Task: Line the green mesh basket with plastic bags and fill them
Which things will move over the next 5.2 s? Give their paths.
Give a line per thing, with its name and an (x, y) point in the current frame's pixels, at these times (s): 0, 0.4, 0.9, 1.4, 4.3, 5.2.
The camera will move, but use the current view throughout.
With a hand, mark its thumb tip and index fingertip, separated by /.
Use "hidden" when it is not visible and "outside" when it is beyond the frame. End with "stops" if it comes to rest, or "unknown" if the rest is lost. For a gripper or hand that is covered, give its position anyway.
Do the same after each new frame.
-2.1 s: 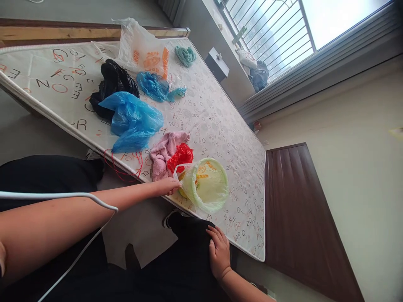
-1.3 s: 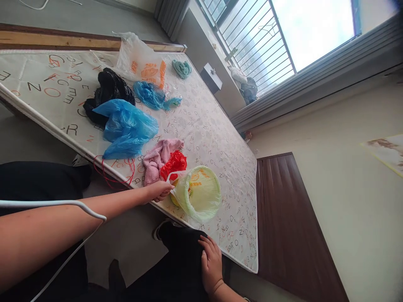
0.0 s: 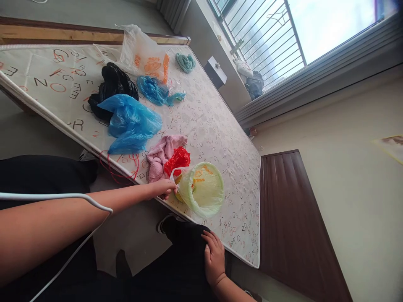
green mesh basket: (201, 190) (201, 190) (201, 190) (201, 190) (210, 189) (209, 189)
white plastic bag with orange print: (203, 188) (203, 188) (203, 187) (204, 188) (212, 185) (212, 187)
red plastic bag: (178, 160) (178, 160) (178, 160) (178, 160) (171, 145) (159, 187)
left hand: (180, 189)/(176, 192) (179, 189)/(176, 193) (177, 191)/(175, 192) (169, 188)/(169, 189) (164, 156)/(162, 147) (150, 190)/(160, 177)
right hand: (207, 245)/(201, 237) (207, 245)/(201, 237) (208, 246)/(202, 238) (214, 262)/(208, 252) (225, 192)/(225, 192) (156, 202)/(176, 181)

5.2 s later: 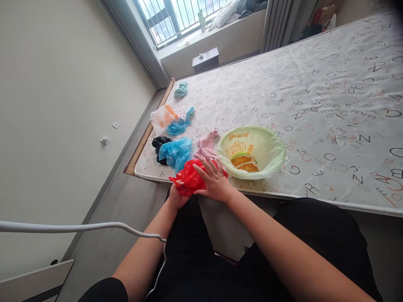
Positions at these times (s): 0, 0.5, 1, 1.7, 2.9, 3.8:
red plastic bag: (192, 178) (190, 189) (195, 186) (194, 188) (251, 158) (251, 158)
left hand: (185, 182)/(190, 171) (203, 183)/(211, 190) (197, 174)/(203, 172) (189, 178)/(195, 178) (172, 206)/(186, 204) (169, 206)/(182, 203)
right hand: (196, 188)/(193, 167) (195, 184)/(194, 187) (190, 196)/(185, 189) (195, 177)/(195, 179) (203, 177)/(202, 181) (206, 180)/(204, 184)

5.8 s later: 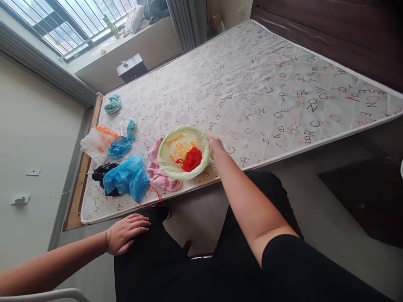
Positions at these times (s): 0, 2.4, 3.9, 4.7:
green mesh basket: (184, 154) (181, 179) (180, 165) (183, 149)
white plastic bag with orange print: (183, 151) (180, 184) (179, 171) (169, 151)
left hand: (136, 242)/(150, 231) (161, 167)/(155, 173) (154, 160)/(152, 159) (137, 157)/(144, 158)
right hand: (204, 138)/(205, 136) (179, 154)/(183, 154) (182, 142)/(180, 136) (196, 135)/(197, 130)

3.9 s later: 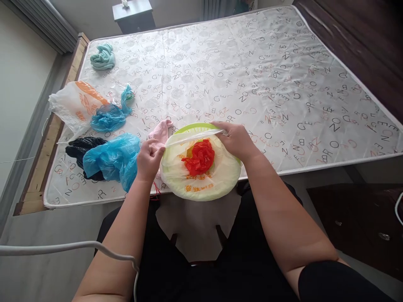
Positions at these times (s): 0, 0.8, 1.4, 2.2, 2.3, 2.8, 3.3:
green mesh basket: (201, 162) (202, 141) (199, 138) (194, 133) (192, 133) (197, 142) (197, 142)
white plastic bag with orange print: (200, 169) (188, 141) (188, 135) (185, 130) (184, 129) (179, 129) (191, 133)
left hand: (164, 148)/(160, 145) (142, 139)/(149, 141) (161, 146)/(158, 139) (163, 146)/(158, 143) (158, 144)/(152, 144) (154, 142)/(153, 143) (180, 167)/(183, 162)
right hand: (212, 133)/(208, 124) (224, 128)/(223, 121) (224, 127)/(223, 121) (227, 122)/(221, 122) (223, 123)/(215, 124) (202, 141)/(203, 146) (248, 108)/(249, 105)

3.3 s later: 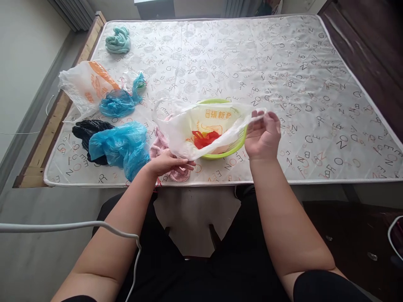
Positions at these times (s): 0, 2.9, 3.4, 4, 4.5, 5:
white plastic bag with orange print: (203, 129) (203, 134) (204, 135) (205, 146) (209, 153) (198, 149)
right hand: (266, 112)/(267, 109) (261, 115)/(240, 121) (303, 124)/(276, 113) (216, 137)/(224, 110) (199, 153)/(203, 151) (187, 172)/(185, 144)

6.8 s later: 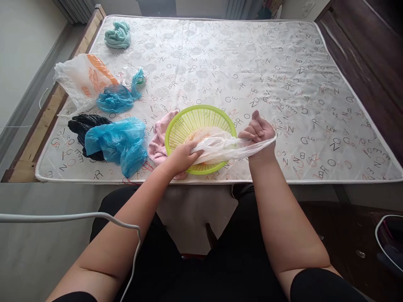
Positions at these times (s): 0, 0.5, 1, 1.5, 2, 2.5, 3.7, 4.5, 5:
white plastic bag with orange print: (215, 146) (210, 144) (207, 140) (205, 141) (202, 142) (205, 143) (200, 143) stops
left hand: (203, 151)/(201, 152) (176, 123)/(173, 134) (173, 121)/(174, 133) (194, 128)/(191, 139) (201, 138)/(194, 147) (203, 144)/(202, 134) (202, 142)/(195, 156) (202, 143)/(198, 155) (202, 141)/(195, 156)
right hand: (258, 112)/(248, 110) (243, 134)/(239, 113) (214, 155)/(216, 117) (210, 132)/(206, 135) (191, 143)/(195, 142) (206, 129)/(207, 134) (199, 142)/(200, 145) stops

